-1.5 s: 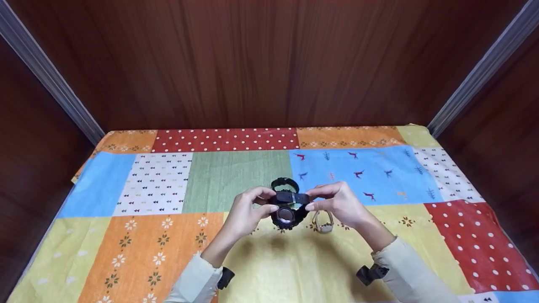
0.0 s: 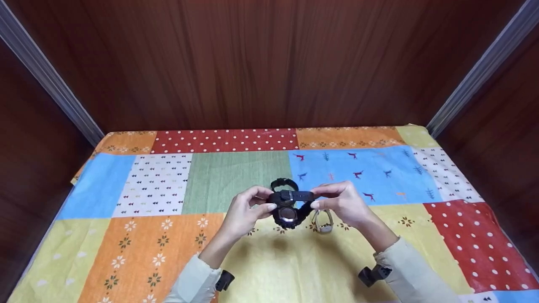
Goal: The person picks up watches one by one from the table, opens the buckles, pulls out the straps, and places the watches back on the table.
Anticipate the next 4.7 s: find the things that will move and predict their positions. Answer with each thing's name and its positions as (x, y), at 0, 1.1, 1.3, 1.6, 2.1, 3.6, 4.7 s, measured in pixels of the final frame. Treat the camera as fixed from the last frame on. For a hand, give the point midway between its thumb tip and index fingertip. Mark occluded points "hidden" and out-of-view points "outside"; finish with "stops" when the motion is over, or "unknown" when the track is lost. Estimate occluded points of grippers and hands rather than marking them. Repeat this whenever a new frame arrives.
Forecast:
black wristwatch: (290, 213) (290, 213) (290, 213) (290, 213) (288, 213) (282, 218) (253, 229)
left hand: (279, 198) (278, 199) (277, 198) (277, 198) (271, 195) (268, 196) (243, 208)
right hand: (314, 198) (314, 198) (313, 198) (315, 198) (319, 193) (306, 192) (275, 204)

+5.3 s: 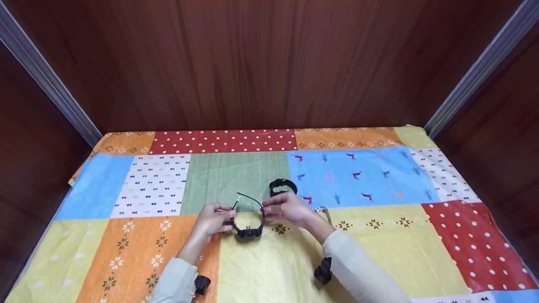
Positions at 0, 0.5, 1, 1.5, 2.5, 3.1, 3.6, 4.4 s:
left hand: (239, 210) (238, 209) (233, 203) (234, 196) (265, 187) (272, 188) stops
right hand: (268, 206) (268, 208) (273, 203) (289, 192) (304, 188) (306, 191) stops

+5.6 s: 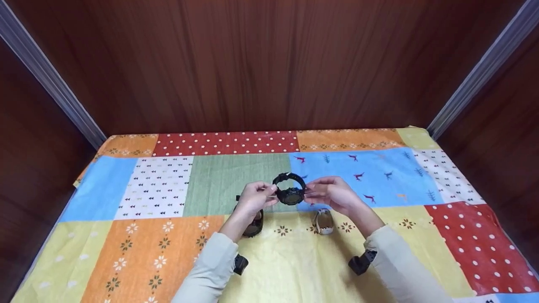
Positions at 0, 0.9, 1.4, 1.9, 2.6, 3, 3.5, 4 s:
black wristwatch: (290, 194) (290, 199) (291, 200) (292, 201) stops
left hand: (280, 186) (279, 190) (280, 187) (282, 188) (283, 193) (283, 196) stops
right hand: (311, 184) (310, 186) (310, 187) (310, 188) (310, 193) stops

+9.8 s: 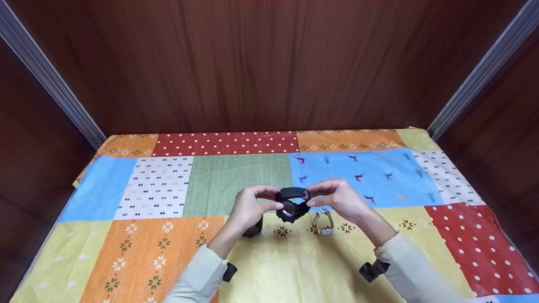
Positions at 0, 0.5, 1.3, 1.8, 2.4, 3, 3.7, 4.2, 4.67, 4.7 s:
right hand: (310, 196) (307, 192) (298, 194) (297, 194) (301, 191) (305, 190) (307, 192) (309, 193) stops

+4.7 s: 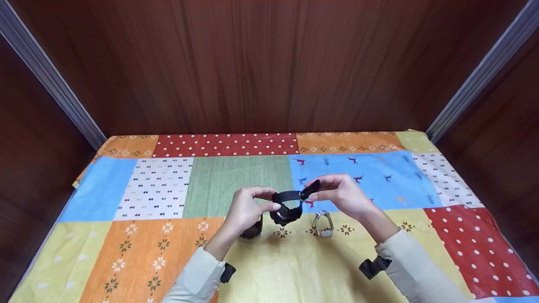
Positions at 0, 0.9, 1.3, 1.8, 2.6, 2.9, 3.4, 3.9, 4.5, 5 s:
left hand: (283, 197) (288, 193) (296, 188) (300, 191) (298, 192) (296, 192) (295, 191) (294, 196) stops

